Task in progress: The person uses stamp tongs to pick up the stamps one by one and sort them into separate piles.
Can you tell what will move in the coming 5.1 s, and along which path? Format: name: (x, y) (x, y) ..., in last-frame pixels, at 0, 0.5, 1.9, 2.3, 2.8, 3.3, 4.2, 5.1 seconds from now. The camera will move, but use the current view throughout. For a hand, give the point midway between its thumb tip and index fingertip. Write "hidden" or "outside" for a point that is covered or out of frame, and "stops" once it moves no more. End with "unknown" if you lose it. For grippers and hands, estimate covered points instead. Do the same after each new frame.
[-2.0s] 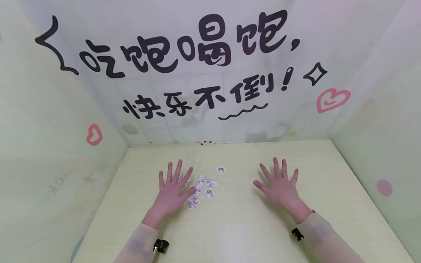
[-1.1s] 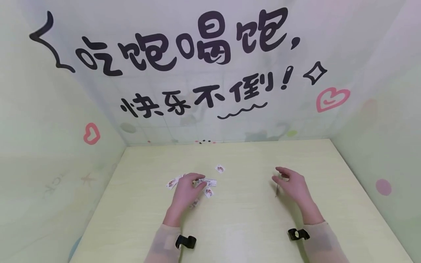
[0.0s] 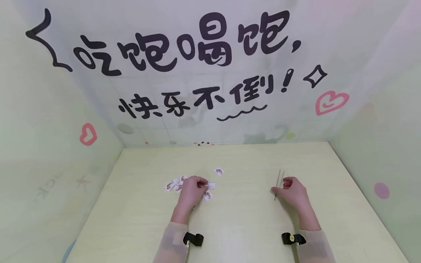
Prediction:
metal stamp tongs: (278, 183) (278, 183) (276, 180) (275, 180) (269, 177) (244, 179) (223, 191) (221, 194)
right hand: (271, 184) (270, 185) (271, 186) (272, 186) (265, 182) (240, 185) (220, 195) (217, 197)

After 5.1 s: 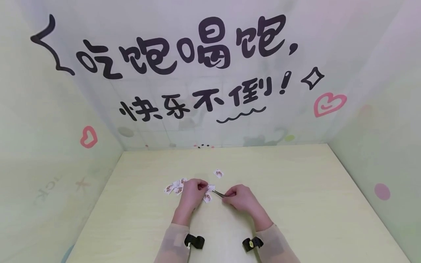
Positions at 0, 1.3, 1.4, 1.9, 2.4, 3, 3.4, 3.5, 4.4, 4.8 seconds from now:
metal stamp tongs: (220, 194) (220, 194) (220, 193) (223, 191) (226, 189) (253, 195) (257, 194) (257, 194) (255, 191) (254, 195)
white rectangular stamp: (210, 188) (210, 188) (211, 188) (212, 186) (213, 184) (240, 199) (246, 203) (246, 203) (245, 199) (245, 198)
left hand: (201, 186) (202, 186) (202, 186) (202, 185) (201, 183) (221, 187) (236, 198) stops
right hand: (217, 198) (217, 196) (217, 196) (220, 193) (224, 191) (252, 192) (256, 190) (256, 190) (252, 189) (253, 197)

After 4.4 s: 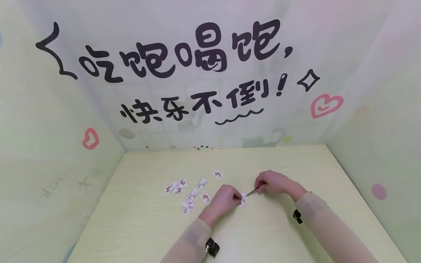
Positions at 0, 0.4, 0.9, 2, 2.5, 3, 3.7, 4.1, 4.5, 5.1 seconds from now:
metal stamp tongs: (253, 191) (251, 195) (251, 199) (252, 201) (252, 201) (254, 197) (270, 190) (267, 193) (263, 194) (260, 196)
white rectangular stamp: (243, 199) (243, 199) (243, 198) (243, 196) (243, 195) (246, 193) (251, 191) (252, 196) stops
left hand: (235, 201) (235, 201) (235, 200) (235, 199) (235, 199) (237, 196) (249, 190) (245, 195) stops
right hand: (250, 189) (251, 197) (248, 202) (249, 203) (250, 204) (252, 199) (269, 193) (266, 195) (260, 195) (258, 198)

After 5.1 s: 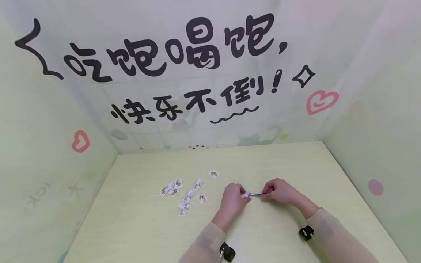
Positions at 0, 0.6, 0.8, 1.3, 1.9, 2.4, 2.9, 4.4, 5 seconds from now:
metal stamp tongs: (257, 195) (263, 190) (267, 185) (277, 176) (281, 174) (281, 174) (283, 175) (237, 178) (210, 186)
white rectangular stamp: (247, 195) (253, 188) (258, 182) (268, 171) (272, 169) stops
left hand: (241, 196) (242, 193) (244, 191) (251, 183) (253, 182) (254, 181) (253, 181) (201, 183) (190, 184)
right hand: (255, 197) (260, 192) (264, 187) (273, 178) (277, 177) (278, 178) (281, 179) (234, 182) (208, 189)

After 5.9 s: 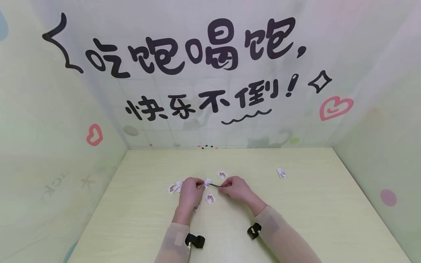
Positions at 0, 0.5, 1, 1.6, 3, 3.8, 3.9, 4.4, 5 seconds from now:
metal stamp tongs: (216, 186) (214, 186) (214, 187) (216, 185) (249, 202) (247, 204) stops
white rectangular stamp: (207, 183) (207, 183) (207, 182) (208, 181) (239, 203) stops
left hand: (198, 184) (198, 184) (198, 184) (200, 181) (232, 202) stops
right hand: (213, 189) (212, 189) (210, 189) (212, 187) (247, 202) (245, 206) stops

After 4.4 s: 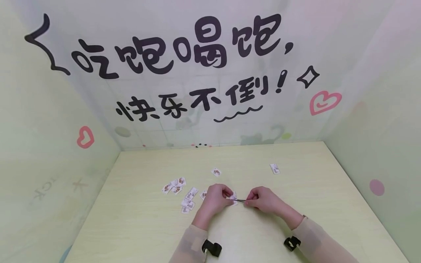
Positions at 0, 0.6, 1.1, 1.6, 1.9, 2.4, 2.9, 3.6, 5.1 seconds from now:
metal stamp tongs: (240, 200) (241, 201) (241, 202) (245, 201) (247, 200) (248, 198) (248, 194) (249, 195) (264, 189)
white rectangular stamp: (234, 199) (234, 199) (233, 199) (236, 198) (237, 197) (238, 195) (239, 191) (239, 191) (255, 180)
left hand: (226, 198) (226, 199) (226, 198) (227, 197) (228, 197) (219, 190) (190, 192) (184, 194) (184, 194)
right hand: (239, 203) (239, 203) (239, 204) (243, 203) (245, 203) (246, 200) (246, 197) (246, 197) (262, 189)

